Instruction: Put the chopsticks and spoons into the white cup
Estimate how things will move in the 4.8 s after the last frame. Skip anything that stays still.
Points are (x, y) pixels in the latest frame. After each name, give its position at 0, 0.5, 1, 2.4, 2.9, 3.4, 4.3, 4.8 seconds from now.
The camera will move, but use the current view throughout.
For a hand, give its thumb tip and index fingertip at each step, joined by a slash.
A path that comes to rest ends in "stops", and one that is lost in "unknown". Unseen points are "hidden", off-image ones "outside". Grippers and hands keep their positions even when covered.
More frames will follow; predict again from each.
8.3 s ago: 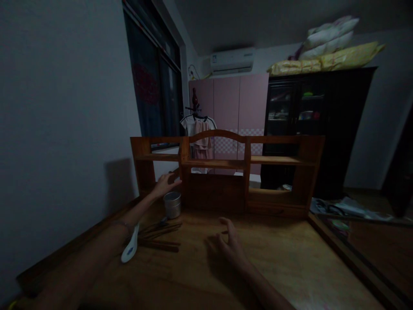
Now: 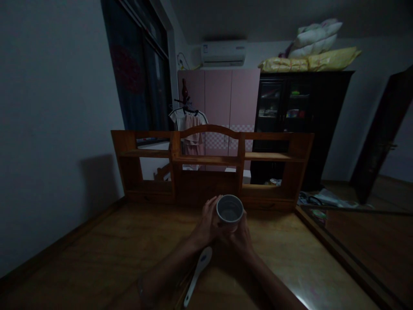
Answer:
white cup: (229, 214) (232, 213) (242, 208) (242, 223) stops
metal spoon: (195, 249) (195, 249) (195, 249) (195, 249) (195, 249) (195, 249) (191, 258) (189, 258)
bunch of wooden chopsticks: (185, 288) (185, 288) (185, 288) (185, 288) (185, 288) (185, 288) (191, 266) (192, 263)
left hand: (229, 226)/(222, 200) (189, 213)/(192, 216) (190, 219)/(191, 222) (191, 221)/(192, 223) (192, 222)/(193, 225) (197, 224)/(200, 228) (204, 238)/(204, 238) (205, 235)/(202, 238)
right hand: (225, 226)/(237, 207) (223, 223)/(233, 210) (237, 220)/(246, 204) unknown

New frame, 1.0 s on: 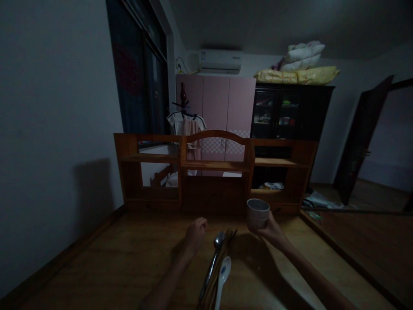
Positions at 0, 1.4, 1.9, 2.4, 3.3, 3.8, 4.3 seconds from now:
white cup: (257, 214) (259, 230) stops
metal spoon: (213, 261) (213, 261) (213, 261) (213, 261) (210, 271) stops
bunch of wooden chopsticks: (218, 270) (218, 270) (218, 270) (218, 270) (211, 281) (212, 276) (213, 276)
left hand: (203, 228)/(205, 231) (204, 230)/(205, 233) (205, 231)/(207, 234) (210, 233)/(214, 238) (220, 248)/(221, 248) (222, 245)/(219, 249) (222, 245)/(219, 249)

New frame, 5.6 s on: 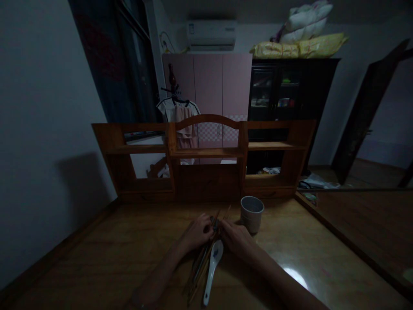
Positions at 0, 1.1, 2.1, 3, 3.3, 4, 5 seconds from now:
left hand: (212, 227)/(211, 233) (212, 229)/(212, 233) (212, 230)/(212, 234) (213, 230)/(213, 233) (215, 231)/(211, 235) (212, 234)/(211, 235) (191, 202)/(194, 209)
right hand: (224, 231)/(218, 229) (225, 231)/(220, 229) (228, 234)/(219, 229) (225, 237)/(219, 231) (228, 229)/(224, 226) (224, 238)/(215, 235) (225, 221)/(218, 221)

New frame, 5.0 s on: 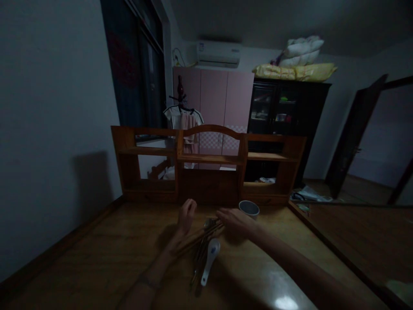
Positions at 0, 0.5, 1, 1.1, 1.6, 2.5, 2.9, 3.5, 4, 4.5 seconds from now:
pair of wooden chopsticks: hidden (245, 233) (248, 242) (248, 241) (250, 244) (246, 241) (257, 246) (255, 239) (254, 252) (261, 253)
left hand: (195, 202)/(197, 209) (246, 238)/(246, 223) (245, 245)/(242, 240) (245, 248)/(243, 243) (250, 262)/(250, 254) (250, 267)/(249, 263) (239, 264)/(239, 260) (253, 224)/(251, 220) (258, 240)/(257, 234) (225, 236)/(227, 233)
right hand: (225, 221)/(219, 220) (246, 243)/(240, 242) (251, 243)/(248, 247) (249, 243)/(247, 247) (251, 243)/(251, 246) (248, 243)/(250, 250) (265, 233)/(261, 237) (258, 264)/(251, 270) (269, 244)/(262, 231) (263, 236)/(259, 237)

